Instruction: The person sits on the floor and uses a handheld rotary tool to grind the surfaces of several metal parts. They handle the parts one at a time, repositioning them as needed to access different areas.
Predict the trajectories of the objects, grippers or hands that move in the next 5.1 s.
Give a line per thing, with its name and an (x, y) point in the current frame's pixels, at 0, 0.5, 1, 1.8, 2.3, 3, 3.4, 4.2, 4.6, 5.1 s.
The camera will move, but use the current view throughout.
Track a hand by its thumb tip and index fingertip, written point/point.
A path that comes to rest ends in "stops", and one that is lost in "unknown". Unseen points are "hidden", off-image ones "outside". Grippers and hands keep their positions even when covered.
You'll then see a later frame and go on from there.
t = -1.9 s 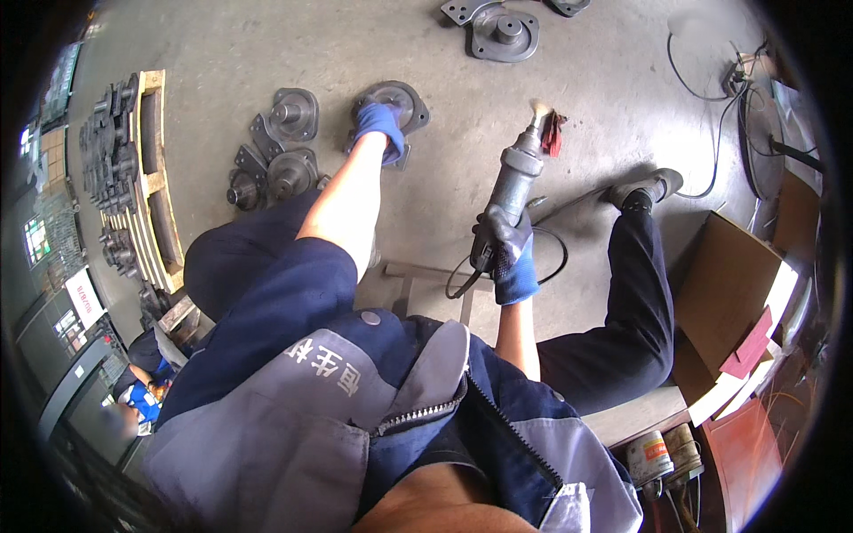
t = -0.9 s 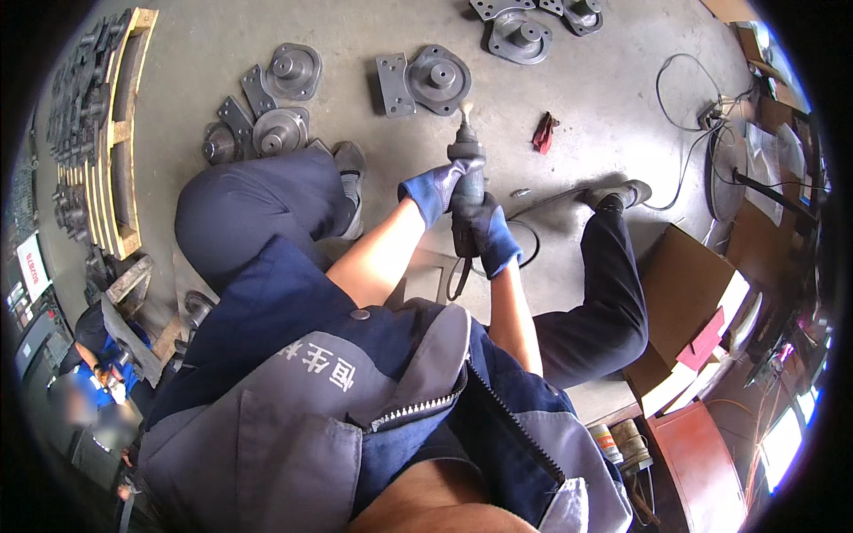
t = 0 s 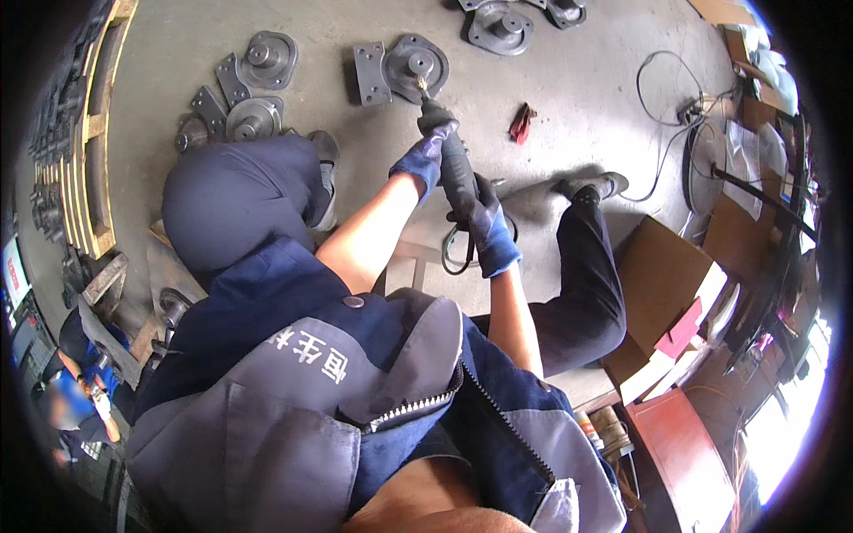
gray corded rotary grinder: (453, 160) (451, 154) (460, 150) (464, 141) (456, 137) (458, 140) (436, 133) (434, 150) (448, 150) (464, 150)
left hand: (453, 123)/(463, 135) (447, 124)/(465, 130) (452, 112)/(467, 130) (455, 109)/(468, 120) (444, 104)/(461, 116) (444, 106)/(463, 120) (427, 95)/(444, 111) (432, 115)/(443, 127) (452, 117)/(463, 130) (474, 119)/(486, 128)
right hand: (461, 194)/(467, 176) (452, 184)/(461, 165) (466, 169)/(469, 161) (469, 155)/(471, 155) (463, 152)/(465, 151) (464, 155)/(467, 152) (436, 149)/(441, 144) (432, 168)/(437, 166) (447, 174)/(453, 166) (456, 190)/(471, 170)

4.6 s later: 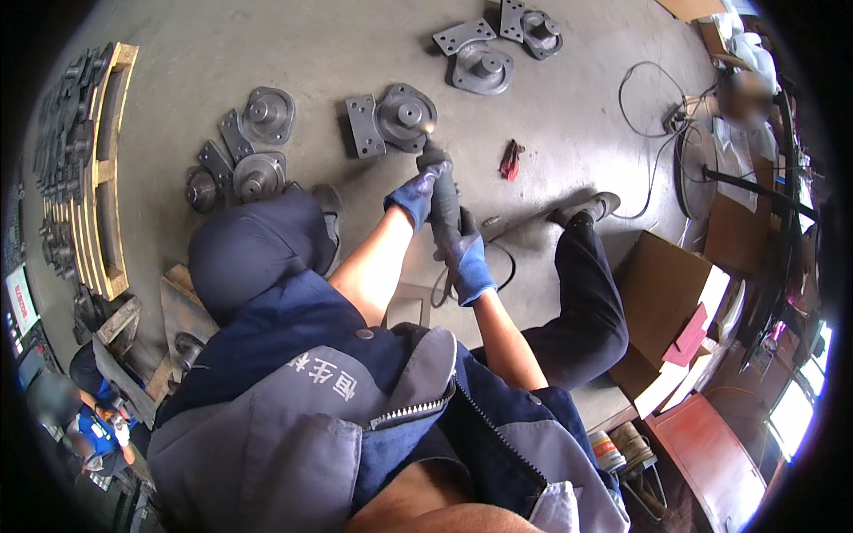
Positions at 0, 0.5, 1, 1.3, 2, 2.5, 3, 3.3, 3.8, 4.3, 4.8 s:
gray corded rotary grinder: (443, 195) (456, 194) (447, 190) (390, 173) (372, 173) (299, 157) (290, 165) (352, 156) (444, 210) (400, 204) (405, 193)
metal flange part with drilled plate: (396, 119) (396, 119) (396, 119) (396, 119) (436, 124) (494, 123) stops
metal flange part with drilled plate: (261, 120) (261, 120) (261, 120) (261, 120) (261, 120) (261, 120) (290, 105) (357, 107) (368, 116) stops
left hand: (443, 162)/(455, 173) (463, 163)/(476, 170) (455, 161)/(463, 164) (390, 137)/(400, 142) (365, 143)/(375, 142) (272, 141)/(290, 132) (266, 137)/(285, 133) (342, 118)/(362, 120) (448, 181)/(459, 188) (404, 171)/(413, 178) (399, 160)/(414, 166)
right hand: (442, 218)/(448, 209) (451, 233)/(465, 211) (437, 234)/(450, 209) (434, 189)/(439, 172) (454, 134)/(456, 120) (310, 102)/(285, 91) (294, 116)/(293, 113) (387, 124)/(382, 111) (445, 244)/(442, 233) (402, 237)/(419, 213) (418, 217)/(415, 207)

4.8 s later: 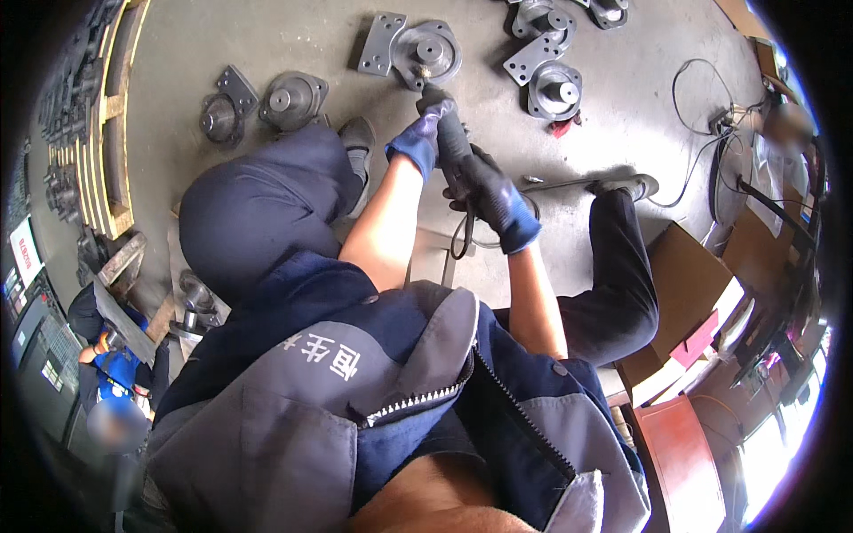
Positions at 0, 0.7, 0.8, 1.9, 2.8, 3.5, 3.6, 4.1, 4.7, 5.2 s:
gray corded rotary grinder: (450, 137) (452, 140) (452, 140) (445, 136) (420, 122) (419, 134) (421, 137) (440, 143) (455, 132) (466, 120)
left hand: (446, 101)/(460, 110) (452, 104)/(460, 119) (452, 104)/(461, 119) (442, 102)/(458, 115) (415, 69)/(431, 77) (418, 96)/(434, 107) (421, 101)/(437, 113) (443, 112)/(454, 116) (457, 103)/(470, 114) (461, 94)/(473, 103)
right hand: (465, 165)/(459, 154) (458, 173)/(464, 154) (458, 172)/(464, 154) (449, 158)/(452, 151) (410, 137)/(416, 136) (406, 165)/(413, 151) (413, 162)/(414, 154) (430, 165)/(436, 165) (446, 159)/(451, 156) (461, 148)/(465, 141)

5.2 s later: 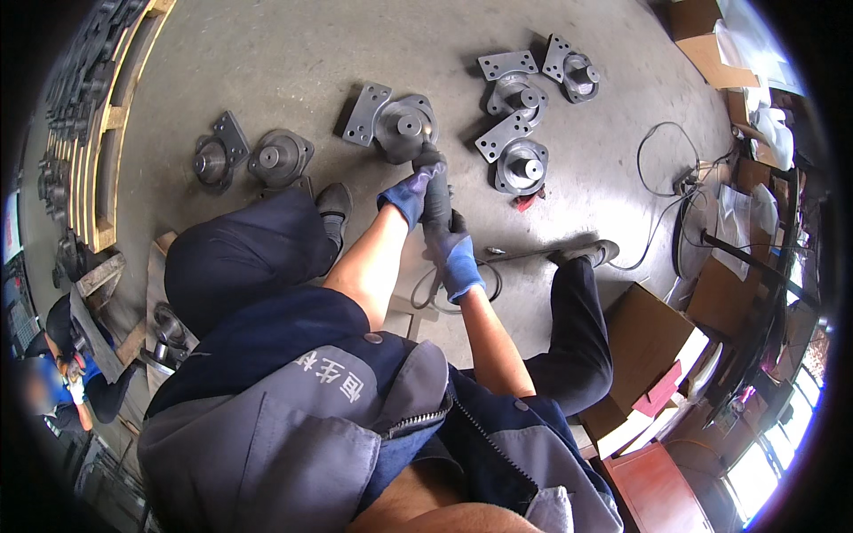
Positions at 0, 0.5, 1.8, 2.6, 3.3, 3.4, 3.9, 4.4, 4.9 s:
gray corded rotary grinder: (436, 193) (438, 186) (403, 212) (372, 198) (376, 207) (381, 210) (387, 250) (384, 243) (380, 236)
metal flange part with drilled plate: (395, 124) (395, 124) (395, 124) (396, 124) (418, 145) (410, 145) stops
left hand: (434, 167)/(445, 176) (436, 154)/(449, 162) (402, 173)/(416, 183) (364, 162)/(378, 165) (372, 171)/(385, 176) (377, 176)/(391, 181) (390, 223)/(399, 222) (402, 212)/(403, 220) (398, 210)/(400, 219)
right hand: (429, 221)/(433, 214) (435, 205)/(437, 201) (403, 240)/(415, 220) (418, 138)/(407, 116) (408, 158)/(416, 163) (420, 178)/(418, 189) (381, 289)/(393, 274) (375, 272)/(383, 259) (361, 263)/(368, 252)

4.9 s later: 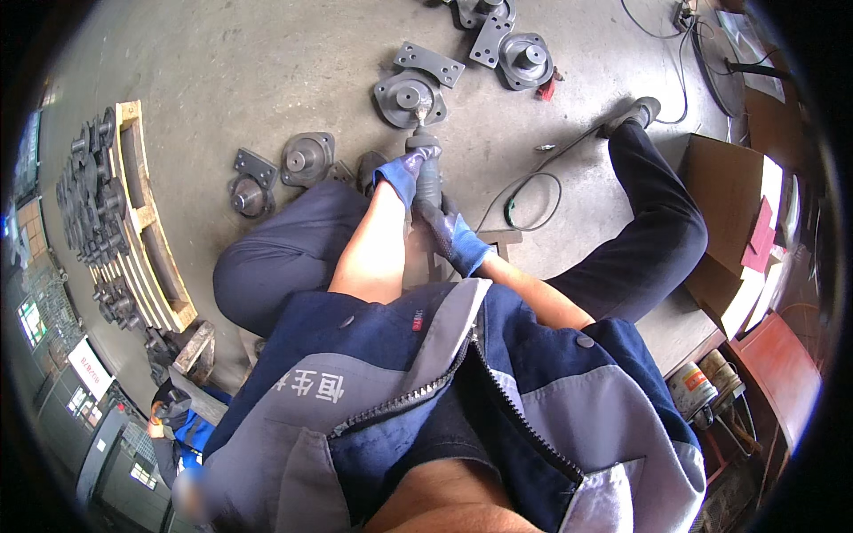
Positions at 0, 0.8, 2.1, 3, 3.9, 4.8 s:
gray corded rotary grinder: (426, 179) (424, 180) (436, 173) (446, 149) (450, 161) (452, 140)
left hand: (432, 149)/(439, 157) (430, 148)/(437, 156) (437, 135)/(444, 141) (441, 123)/(449, 128) (453, 132)/(457, 142) (441, 108)/(455, 116)
right hand: (419, 207)/(423, 198) (419, 202)/(424, 197) (432, 193)/(434, 193) (446, 174)/(447, 173) (453, 188)/(455, 185) (455, 162)/(458, 160)

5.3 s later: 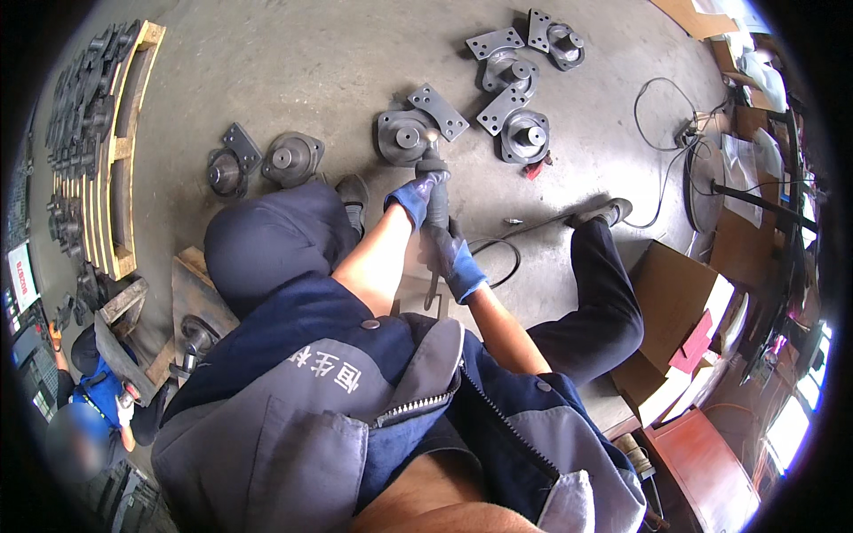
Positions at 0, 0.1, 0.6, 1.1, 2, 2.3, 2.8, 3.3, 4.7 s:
gray corded rotary grinder: (436, 200) (436, 205) (427, 187) (364, 188) (423, 217) (427, 207) (429, 206) (431, 203) (426, 193)
metal flange part with drilled plate: (414, 129) (414, 129) (414, 129) (412, 131) (442, 132) stops
left hand: (443, 174)/(446, 182) (440, 186)/(439, 192) (428, 158)/(440, 159) (367, 150)/(376, 159) (427, 190)/(440, 195) (431, 187)/(441, 190) (431, 182)/(442, 182) (435, 171)/(446, 181) (432, 165)/(441, 175)
right hand: (433, 226)/(433, 220) (432, 233)/(434, 225) (427, 228)/(430, 207) (399, 139)/(415, 139) (412, 241)/(423, 235) (421, 236)/(424, 227) (419, 232)/(433, 221) (423, 227)/(437, 217) (416, 213)/(426, 213)

